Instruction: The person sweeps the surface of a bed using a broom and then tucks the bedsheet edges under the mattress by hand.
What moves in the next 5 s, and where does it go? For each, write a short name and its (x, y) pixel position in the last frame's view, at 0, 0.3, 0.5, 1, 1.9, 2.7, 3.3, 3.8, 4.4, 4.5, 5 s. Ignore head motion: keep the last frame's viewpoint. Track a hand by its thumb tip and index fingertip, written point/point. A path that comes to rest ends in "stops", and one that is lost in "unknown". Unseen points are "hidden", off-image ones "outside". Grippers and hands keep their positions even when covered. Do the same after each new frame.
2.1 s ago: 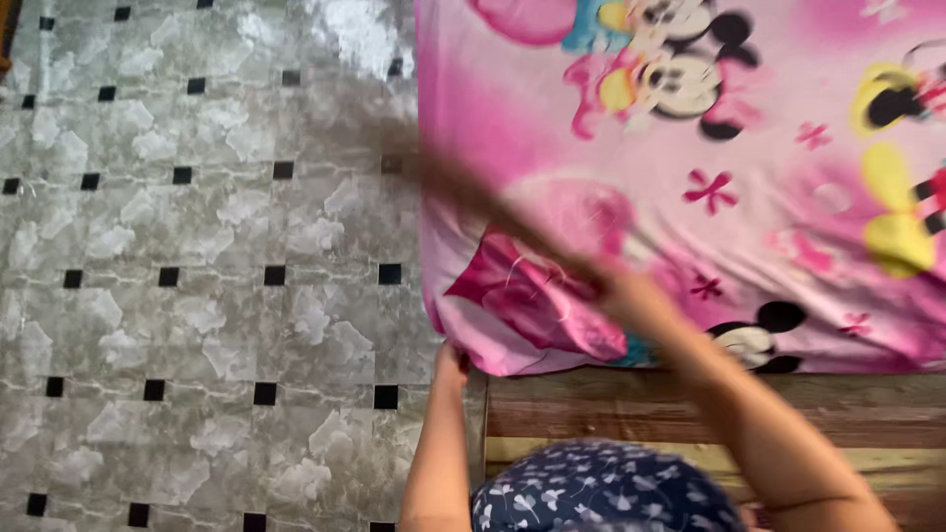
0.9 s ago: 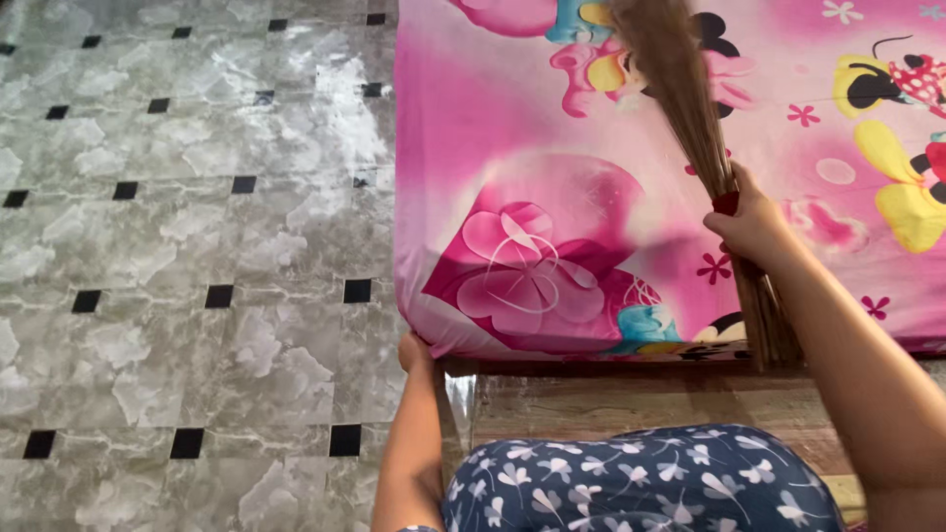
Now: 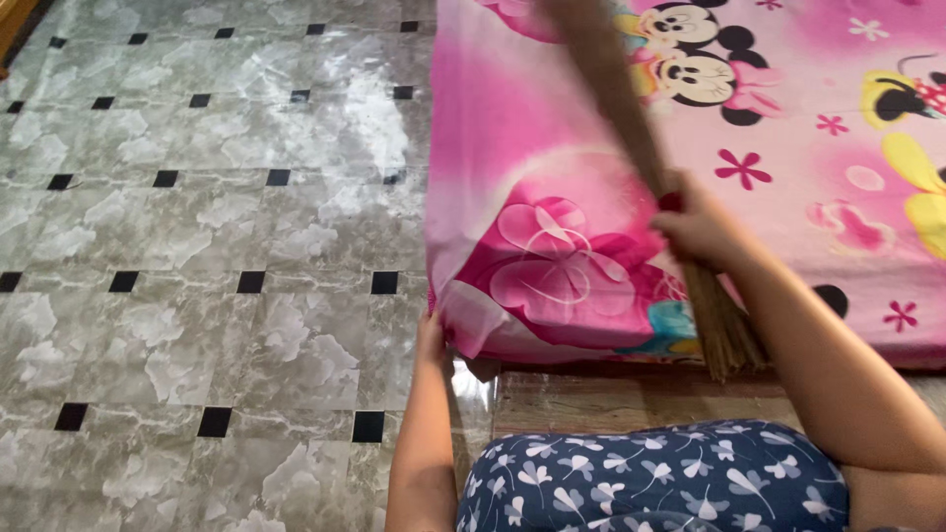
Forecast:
stick broom with red band: (647, 155) (717, 148) (769, 132) (786, 120) (585, 208) (874, 149) (632, 130) (624, 69) outside outside outside
pink Mickey Mouse bedsheet: (695, 170) (678, 183) (685, 177) (703, 180) (763, 130) outside outside outside (689, 180) stops
left hand: (437, 299)/(449, 301) (431, 280)/(430, 281) (435, 268)/(451, 271) (421, 230)/(418, 247) (488, 215)/(447, 209) (523, 177)/(505, 179) (392, 62)/(404, 73) outside/(440, 1) outside outside outside
right hand: (649, 227)/(658, 195) (712, 199)/(725, 174) (725, 200)/(745, 169) (758, 174)/(778, 149) (649, 283)/(645, 243) (751, 209)/(769, 210) (552, 156)/(593, 155) (568, 76)/(596, 89) outside outside outside

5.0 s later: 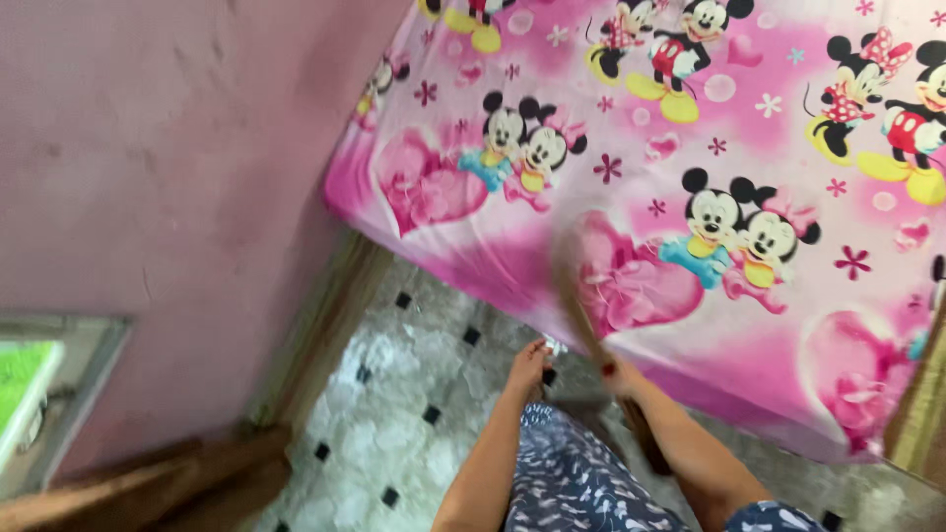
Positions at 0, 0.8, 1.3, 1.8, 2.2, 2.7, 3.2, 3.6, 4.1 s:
stick broom with red band: (588, 340) (592, 249) (466, 233) (438, 235) (410, 232) (429, 216) (492, 202) (436, 170) (447, 170)
pink Mickey Mouse bedsheet: (665, 192) (665, 192) (665, 192) (539, 179) (520, 192) (500, 184) (491, 181) (509, 179) (522, 182)
left hand: (548, 342)/(549, 333) (475, 262)/(481, 262) (402, 250)/(408, 253) (405, 246)/(413, 249) (376, 227)/(383, 237) (363, 222)/(373, 223) (365, 207)/(376, 207) (366, 218)/(368, 221) (366, 228)/(370, 233)
right hand: (603, 371)/(606, 352) (561, 290)/(576, 266) (450, 281)/(467, 266) (448, 285)/(461, 264) (425, 268)/(427, 250) (438, 248)/(444, 238) (484, 221)/(493, 215) (434, 195)/(446, 180) (441, 191)/(451, 183)

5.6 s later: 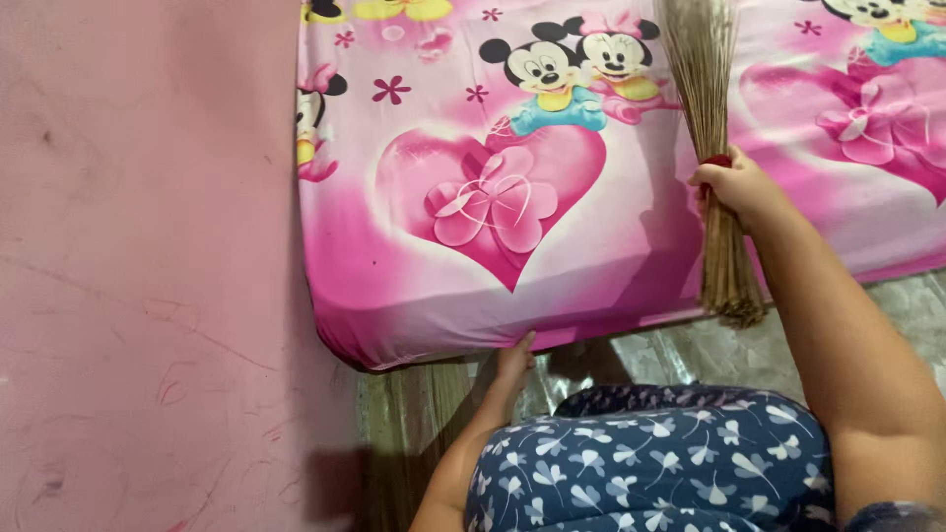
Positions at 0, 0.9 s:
stick broom with red band: (711, 136) (557, 173)
left hand: (538, 329)/(534, 328) (498, 319)/(500, 336)
right hand: (691, 179)/(700, 161) (560, 209)/(564, 184)

